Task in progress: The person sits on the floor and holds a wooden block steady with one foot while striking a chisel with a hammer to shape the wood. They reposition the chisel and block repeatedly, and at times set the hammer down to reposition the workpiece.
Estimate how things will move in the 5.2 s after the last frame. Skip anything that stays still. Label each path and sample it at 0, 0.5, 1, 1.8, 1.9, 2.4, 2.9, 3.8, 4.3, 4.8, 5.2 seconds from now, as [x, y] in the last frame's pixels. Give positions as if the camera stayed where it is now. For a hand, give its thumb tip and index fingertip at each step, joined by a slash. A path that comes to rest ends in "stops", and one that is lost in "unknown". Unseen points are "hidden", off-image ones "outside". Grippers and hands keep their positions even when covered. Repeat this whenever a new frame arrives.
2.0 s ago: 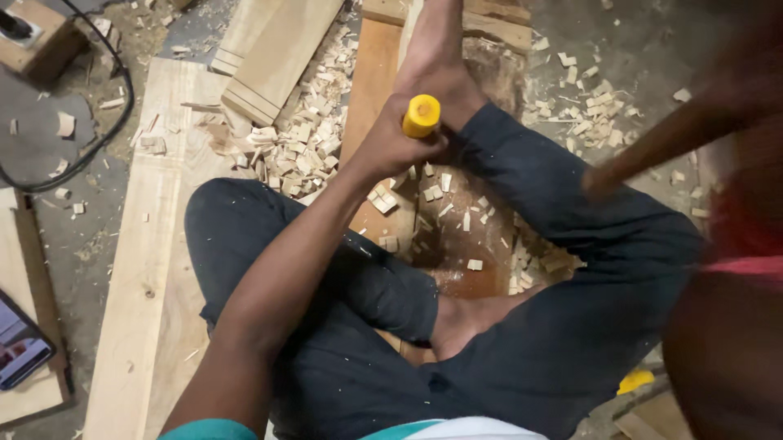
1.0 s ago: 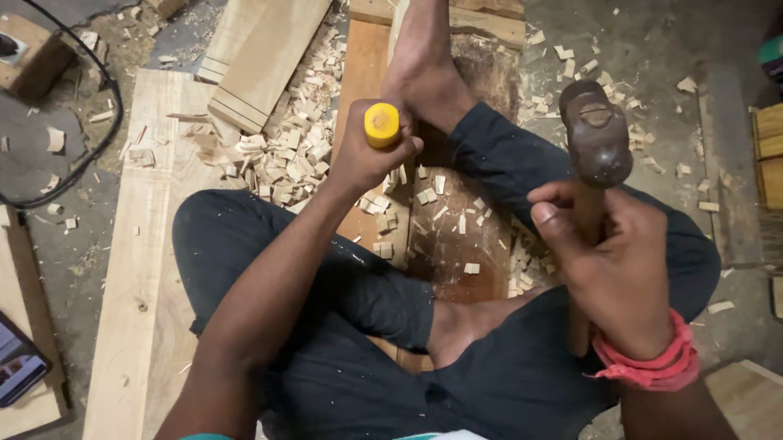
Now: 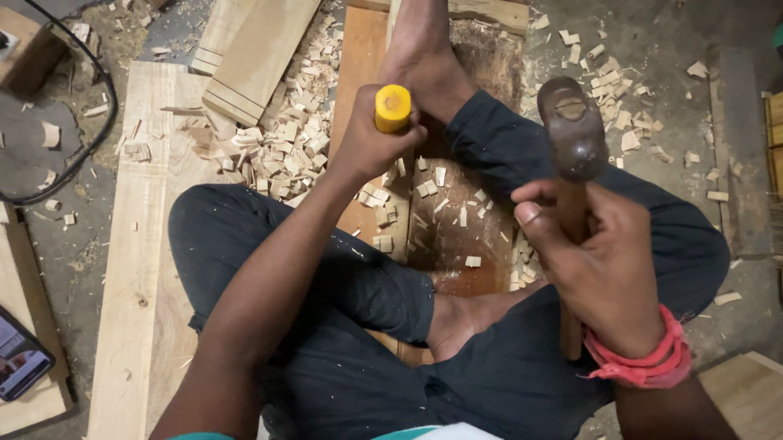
yellow-handled chisel: [391, 110] [411, 116] [404, 119] [366, 98] [353, 95] [393, 112] [390, 112] [387, 121] [387, 88] [438, 115] [437, 115]
ball-peen hammer with wooden handle: [573, 186] [581, 148] [553, 135] [520, 143] [559, 152] [542, 146] [444, 85] [447, 127] [529, 188] [572, 219] [564, 217]
left hand: [423, 131]/[410, 124] [436, 138]/[427, 130] [432, 140]/[418, 132] [407, 122]/[391, 112] [399, 118]/[383, 112] [421, 133]/[409, 127] [420, 131]/[409, 120] [418, 144]/[408, 113] [422, 111]/[396, 80] [457, 145]/[457, 133] [459, 144]/[454, 137]
right hand: [522, 211]/[520, 201] [534, 116]/[540, 71] [525, 134]/[536, 100] [502, 170]/[510, 150] [513, 166]/[520, 151] [501, 150]/[504, 135] [443, 110]/[440, 79] [461, 160]/[459, 121] [511, 209]/[512, 193] [537, 228]/[537, 215] [531, 227]/[530, 214]

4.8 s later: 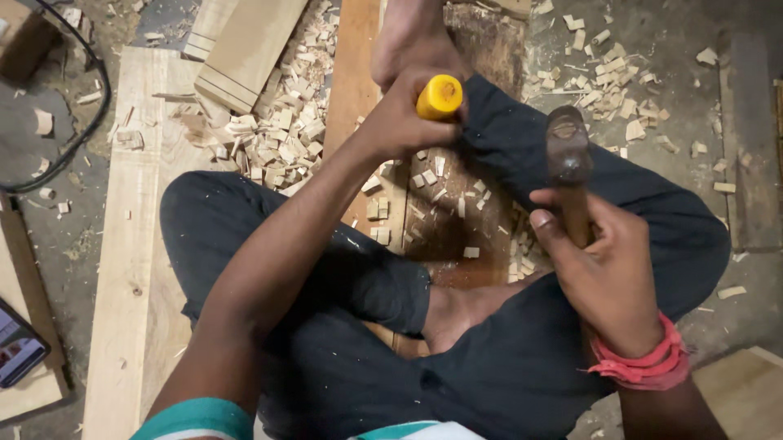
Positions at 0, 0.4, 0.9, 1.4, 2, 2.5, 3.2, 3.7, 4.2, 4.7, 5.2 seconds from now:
yellow-handled chisel: [437, 100] [435, 100] [434, 99] [431, 114] [418, 131] [403, 126] [384, 115] [369, 74] [356, 73] [378, 50] [369, 72]
ball-peen hammer with wooden handle: [574, 208] [565, 205] [565, 198] [632, 93] [470, 130] [483, 178] [476, 315] [470, 299] [466, 277] [472, 273] [472, 274]
pale wooden block with notched end: hidden hidden hidden hidden hidden hidden [404, 74] [429, 142] [433, 136] stops
left hand: [456, 131]/[456, 119] [457, 130]/[453, 123] [454, 129]/[453, 120] [453, 141]/[446, 131] [439, 152]/[441, 137] [423, 154]/[425, 120] [387, 144]/[376, 119] [384, 87]/[372, 70] [383, 79]/[378, 77] [397, 65]/[387, 40] [387, 86]/[392, 79]
right hand: [537, 217]/[537, 204] [531, 216]/[530, 202] [529, 213]/[527, 197] [546, 111]/[544, 90] [474, 152]/[479, 129] [471, 204]/[477, 183] [463, 340]/[465, 303] [457, 322]/[467, 294] [453, 298]/[459, 275] [457, 290]/[462, 267] [460, 292]/[464, 269]

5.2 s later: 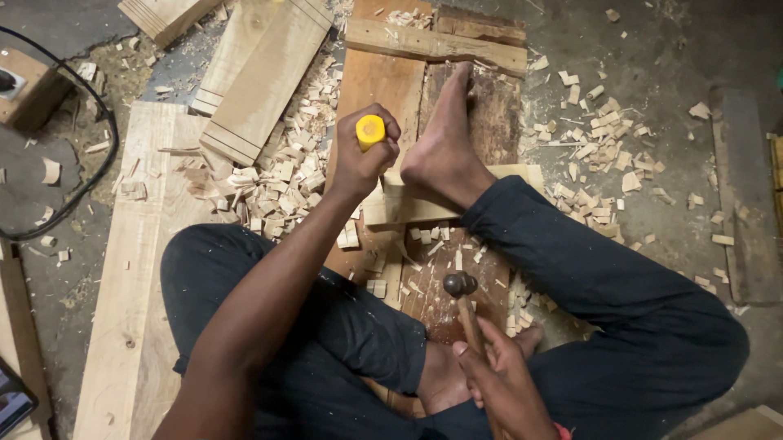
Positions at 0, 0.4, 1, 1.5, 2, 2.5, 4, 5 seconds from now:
yellow-handled chisel: [371, 132] [378, 141] [385, 135] [391, 158] [390, 173] [314, 120] [395, 145] [384, 250]
ball-peen hammer with wooden handle: [471, 328] [486, 242] [455, 150] [571, 107] [492, 171] [482, 306] [589, 100] [436, 311]
left hand: [388, 145]/[392, 139] [397, 156]/[397, 146] [405, 153]/[401, 145] [410, 175]/[405, 171] [413, 191]/[407, 185] [348, 133]/[341, 128] [416, 162]/[404, 159] [385, 298]/[390, 248]
right hand: [459, 348]/[464, 320] [506, 283]/[493, 256] [462, 171]/[465, 150] [466, 165]/[475, 148] [458, 204]/[474, 189] [475, 321]/[472, 321] [487, 154]/[490, 145] [406, 257]/[382, 253]

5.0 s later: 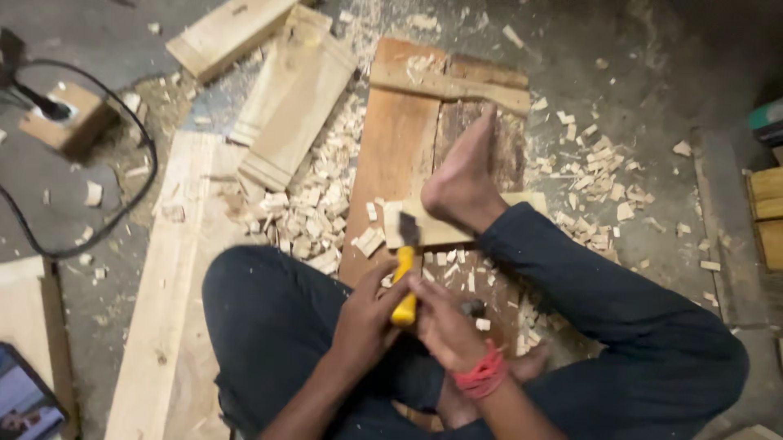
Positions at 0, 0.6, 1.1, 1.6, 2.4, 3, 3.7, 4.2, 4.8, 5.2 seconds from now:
yellow-handled chisel: [405, 271] [472, 261] [465, 245] [401, 150] [411, 122] [407, 116] [488, 347] [560, 376] [527, 424] [505, 403]
pale wooden block with notched end: [450, 229] [446, 204] [469, 121] [467, 125] [467, 125] [467, 125] [464, 122] [468, 183] [437, 205] [431, 198]
left hand: [407, 316]/[414, 269] [421, 233]/[422, 187] [421, 140]/[413, 101] [383, 208]/[387, 208] [390, 221]/[396, 226] [393, 216]/[397, 222] [438, 127]/[442, 74] [445, 211]/[429, 197] [397, 225]/[389, 186] [391, 219]/[370, 201]
right hand: [424, 278]/[401, 275] [469, 301]/[462, 298] [463, 274]/[473, 245] [396, 156]/[402, 138] [403, 139]/[410, 125] [403, 127]/[411, 113] [455, 110]/[534, 51] [469, 110]/[493, 73] outside/[539, 402] outside/[516, 399]

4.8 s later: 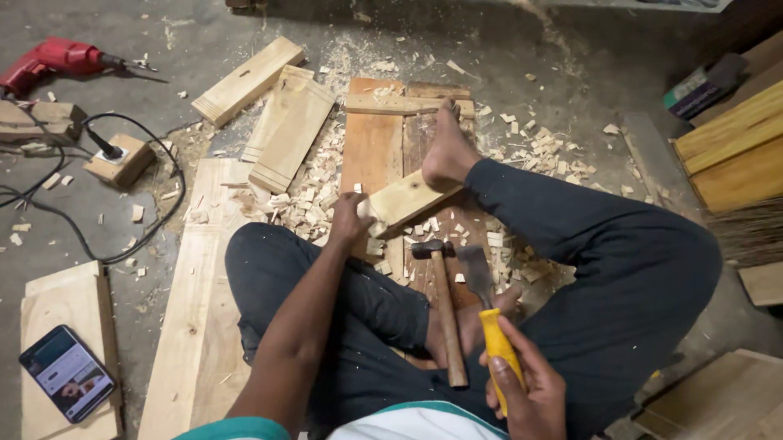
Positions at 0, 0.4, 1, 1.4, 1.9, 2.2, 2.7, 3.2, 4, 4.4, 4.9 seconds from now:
yellow-handled chisel: [491, 323] [481, 327] [469, 319] [451, 283] [390, 216] [341, 152] [350, 171] [335, 173] [346, 167] [354, 168] [372, 164]
ball-peen hammer with wooden handle: [445, 306] [445, 306] [445, 306] [445, 306] [445, 306] [446, 308] [445, 310] [445, 310] [446, 308] [450, 307] [481, 145]
left hand: [381, 214]/[370, 184] [375, 210]/[357, 200] [369, 214]/[373, 186] [373, 226]/[368, 200] [406, 228]/[405, 207] [367, 154]/[359, 157] [373, 174]/[367, 176] [356, 175]/[354, 175] [370, 169]/[365, 172] [376, 170]/[370, 172] [391, 170]/[382, 172]
right hand: [492, 349]/[500, 308] [486, 363]/[491, 325] [479, 357]/[480, 322] [469, 308]/[455, 292] [454, 270]/[439, 267] [440, 302]/[448, 309] [431, 303]/[441, 315] [431, 305]/[442, 316] [433, 303]/[440, 315] [440, 306]/[437, 311] [461, 130]/[462, 128]

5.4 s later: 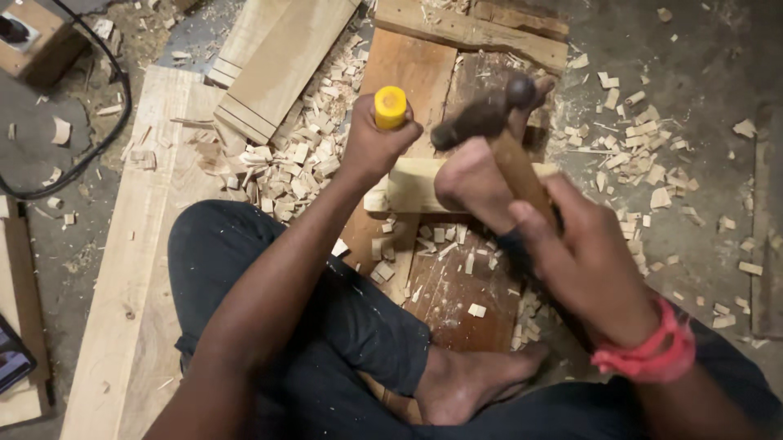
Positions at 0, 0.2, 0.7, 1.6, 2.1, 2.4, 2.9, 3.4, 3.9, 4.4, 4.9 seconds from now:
yellow-handled chisel: [390, 109] [394, 118] [401, 127] [395, 148] [400, 162] [367, 152] [366, 116] [379, 119] [392, 122] [398, 120] [393, 106]
ball-peen hammer with wooden handle: [520, 177] [517, 203] [646, 182] [572, 149] [536, 121] [503, 237] [561, 236] [551, 219] [467, 125] [495, 145] [533, 172]
left hand: [420, 125]/[409, 123] [421, 135]/[412, 135] [426, 146]/[416, 145] [422, 165]/[412, 166] [423, 179]/[415, 176] [401, 171]/[392, 170] [401, 133]/[391, 133] [409, 135]/[400, 133] [420, 138]/[407, 135] [422, 134]/[414, 133] [422, 122]/[411, 121]
right hand: [520, 209]/[529, 211] [519, 236]/[529, 241] [459, 125]/[536, 72] [564, 212]/[582, 209] [473, 176]/[496, 129] [499, 259]/[508, 252] [543, 274]/[539, 276] [544, 254]/[551, 246] [482, 149]/[524, 93] [475, 140]/[492, 123] [525, 215]/[531, 233]

